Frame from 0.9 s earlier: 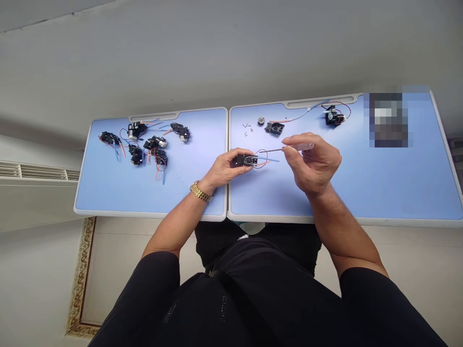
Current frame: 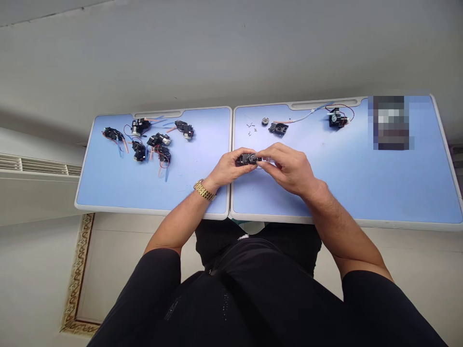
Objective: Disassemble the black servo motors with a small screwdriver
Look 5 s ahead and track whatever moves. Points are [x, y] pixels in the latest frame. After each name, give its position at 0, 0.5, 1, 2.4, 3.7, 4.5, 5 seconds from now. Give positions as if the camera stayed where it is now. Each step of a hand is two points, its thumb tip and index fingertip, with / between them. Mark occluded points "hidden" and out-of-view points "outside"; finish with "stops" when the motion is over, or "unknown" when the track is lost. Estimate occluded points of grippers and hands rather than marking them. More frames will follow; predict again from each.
black servo motor: [248, 159] [250, 159] [249, 160] [249, 165] stops
thin blue and orange strip: [271, 159] [271, 159] hidden hidden hidden [271, 172] [270, 167]
left hand: [259, 168]/[257, 156] [258, 169]/[257, 156] [259, 170]/[258, 158] [256, 173]/[260, 164] [256, 175]/[262, 166] [260, 178]/[263, 168] [258, 175]/[262, 164]
right hand: [262, 161]/[256, 159] [263, 161]/[260, 158] [262, 161]/[259, 160] [261, 167]/[259, 165] [265, 172]/[262, 169] [267, 174]/[264, 170] [266, 169]/[259, 164]

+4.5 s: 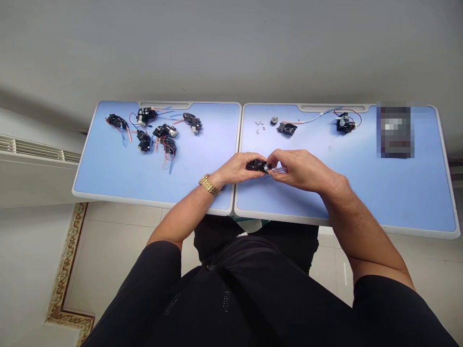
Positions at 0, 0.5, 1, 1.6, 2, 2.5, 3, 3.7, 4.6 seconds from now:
black servo motor: [256, 166] [256, 163] [256, 163] [255, 163] [260, 157] [262, 161] [259, 158] stops
left hand: [265, 176]/[269, 167] [264, 173]/[269, 162] [264, 172]/[267, 161] [264, 168]/[269, 162] [262, 159]/[267, 154] [263, 163]/[269, 158] [262, 159]/[269, 154] [262, 161]/[267, 150] [264, 162]/[264, 156]
right hand: [273, 172]/[270, 168] [272, 167]/[266, 162] [271, 167]/[269, 163] [272, 168]/[266, 165] [277, 157]/[273, 157] [275, 160]/[273, 164] [275, 159]/[271, 161] [275, 157]/[271, 156] [276, 161]/[274, 167]

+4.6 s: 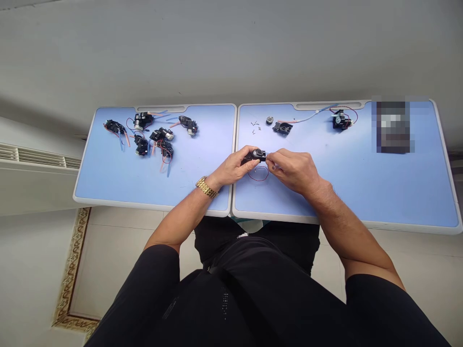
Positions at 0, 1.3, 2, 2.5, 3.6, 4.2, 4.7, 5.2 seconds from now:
small round metal gear: hidden hidden hidden hidden [260, 164] [262, 166] [261, 166] [280, 147]
left hand: [260, 163]/[261, 156] [259, 169]/[266, 156] [259, 168]/[267, 156] [259, 169]/[267, 158] [257, 168]/[267, 161] [256, 168]/[267, 162] [257, 169]/[267, 163] [256, 164]/[265, 158]
right hand: [273, 161]/[271, 167] [270, 165]/[267, 169] [271, 159]/[267, 160] [272, 161]/[268, 162] [266, 167]/[265, 164] [271, 170]/[267, 166] [268, 172]/[266, 167] [279, 154]/[281, 148]

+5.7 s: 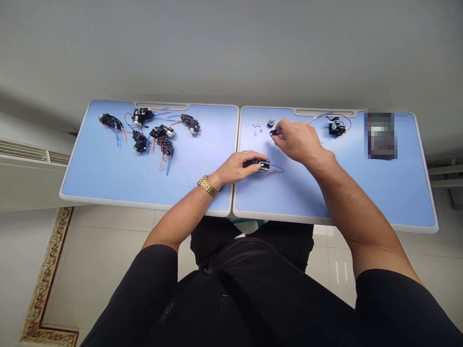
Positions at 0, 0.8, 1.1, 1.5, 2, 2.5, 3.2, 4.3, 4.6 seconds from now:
thin blue and orange strip: [276, 169] hidden hidden hidden [276, 172] [277, 172] [273, 159] [273, 163] [273, 164]
right hand: [276, 138]/[275, 133] [271, 157]/[268, 159] [271, 160]/[269, 163] [267, 163]/[270, 167] [267, 163]/[275, 168] [269, 161]/[276, 167] [270, 163]/[269, 161] [272, 163]/[269, 167] [273, 167]/[267, 168]

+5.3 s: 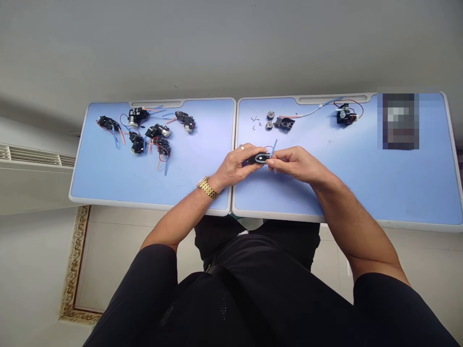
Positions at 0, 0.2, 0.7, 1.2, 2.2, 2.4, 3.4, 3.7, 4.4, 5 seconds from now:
thin blue and orange strip: [273, 151] [273, 151] [271, 150] [272, 151] hidden hidden [272, 153] [273, 158] [277, 169] [275, 169]
right hand: [262, 164]/[271, 173] [262, 164]/[272, 173] [260, 163]/[272, 171] [261, 160]/[272, 170] [262, 159]/[272, 166] [262, 162]/[278, 170] [270, 157]/[272, 162] [260, 163]/[274, 172] [261, 169]/[276, 176] [262, 163]/[278, 174]

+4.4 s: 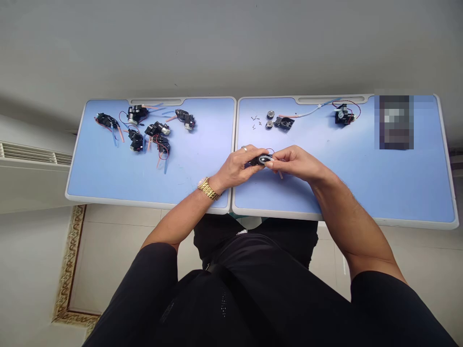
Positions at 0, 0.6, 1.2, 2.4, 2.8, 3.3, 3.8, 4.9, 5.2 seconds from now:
black servo motor: [258, 160] [257, 160] [255, 154] [256, 155] [256, 155] [256, 156] [256, 156] [253, 152] [253, 152]
thin blue and orange strip: [276, 168] [275, 167] [314, 138] [296, 105] [298, 105] [316, 128] [296, 149] [326, 110] [326, 110]
left hand: [264, 167]/[270, 154] [263, 166]/[268, 153] [261, 163]/[266, 150] [262, 163]/[266, 151] [262, 164]/[265, 152] [262, 164]/[266, 152] [263, 165]/[266, 153] [260, 160]/[262, 147] [258, 160]/[261, 148]
right hand: [262, 168]/[276, 174] [262, 161]/[278, 173] [300, 136]/[312, 149] [304, 124]/[306, 120] [313, 117]/[311, 117] [326, 143]/[326, 149] [320, 156]/[327, 160] [320, 114]/[303, 113] [308, 118]/[288, 129]

